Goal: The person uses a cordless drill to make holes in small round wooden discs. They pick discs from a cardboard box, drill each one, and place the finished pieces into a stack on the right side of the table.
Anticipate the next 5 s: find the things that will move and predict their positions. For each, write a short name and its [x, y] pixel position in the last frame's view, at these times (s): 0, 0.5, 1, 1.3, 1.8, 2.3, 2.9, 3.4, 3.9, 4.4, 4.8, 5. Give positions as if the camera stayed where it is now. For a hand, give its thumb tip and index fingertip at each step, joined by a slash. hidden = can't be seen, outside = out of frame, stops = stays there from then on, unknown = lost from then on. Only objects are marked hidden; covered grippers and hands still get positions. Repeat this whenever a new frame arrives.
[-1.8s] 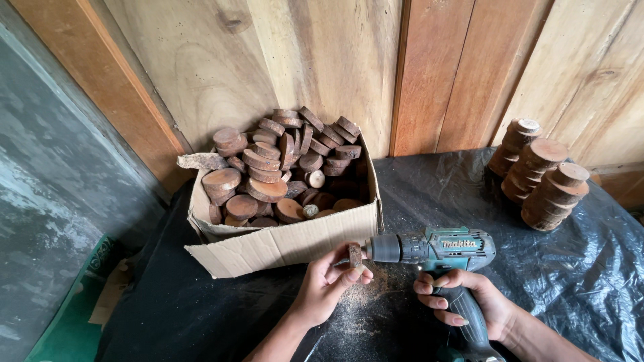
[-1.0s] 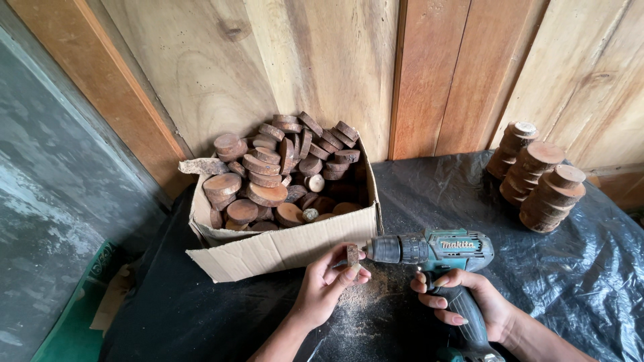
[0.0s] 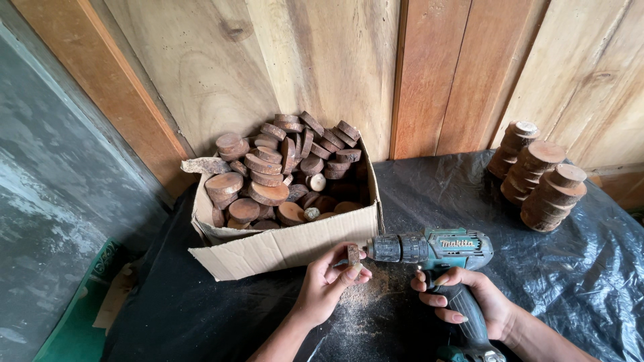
small round wooden disc: [353, 255] [353, 255] [353, 256] [354, 255] [354, 257] [356, 260] [356, 259] [355, 258] [353, 256] [350, 254] [332, 252] [326, 253]
left hand: [359, 269]/[364, 258] [360, 271]/[364, 256] [359, 271]/[364, 253] [361, 273]/[365, 253] [361, 275]/[363, 253] [363, 277]/[367, 260] [362, 276]/[366, 254] [358, 273]/[359, 252] [356, 271]/[358, 250] [352, 267]/[354, 248] [331, 253]/[341, 239] [316, 249]/[334, 235]

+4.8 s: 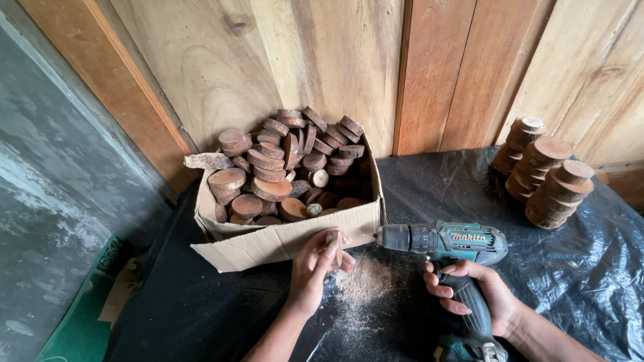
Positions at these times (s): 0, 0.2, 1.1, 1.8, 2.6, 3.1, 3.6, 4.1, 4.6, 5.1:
teal Makita cordless drill: [462, 259] [458, 260] [447, 262] [450, 270] [452, 265] stops
small round wooden disc: [335, 247] [329, 249] [330, 263] [330, 260] [350, 273] [362, 265] [511, 219] [584, 247] [573, 241] [572, 240]
left hand: [333, 248]/[344, 235] [319, 245]/[337, 231] [334, 246]/[347, 246] [347, 259]/[350, 243] [334, 254]/[367, 241] [327, 251]/[374, 238] [317, 246]/[366, 236] [312, 245]/[362, 237] [307, 243]/[356, 235] [305, 241]/[357, 237]
right hand: [449, 273]/[431, 272] [445, 272]/[425, 271] [433, 261]/[417, 273] [450, 280]/[459, 295] [380, 297]/[376, 248] [355, 287]/[357, 241] [497, 243]/[511, 196] [566, 265]/[576, 241] [555, 260]/[576, 233] [554, 257]/[577, 230]

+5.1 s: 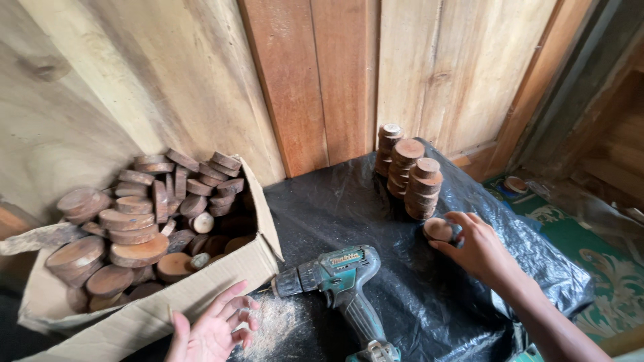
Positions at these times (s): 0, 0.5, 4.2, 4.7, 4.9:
small round wooden disc: [439, 230] [431, 241] hidden hidden hidden
wide orange-brown wooden disc: [139, 251] [139, 251] [146, 248] [181, 238] [178, 237]
left hand: [173, 313]/[246, 283] [221, 310]/[232, 325] [180, 254]/[187, 243] [181, 257]/[172, 213] [191, 247]/[164, 218]
right hand: [433, 247]/[446, 217] [345, 314]/[386, 333] unknown

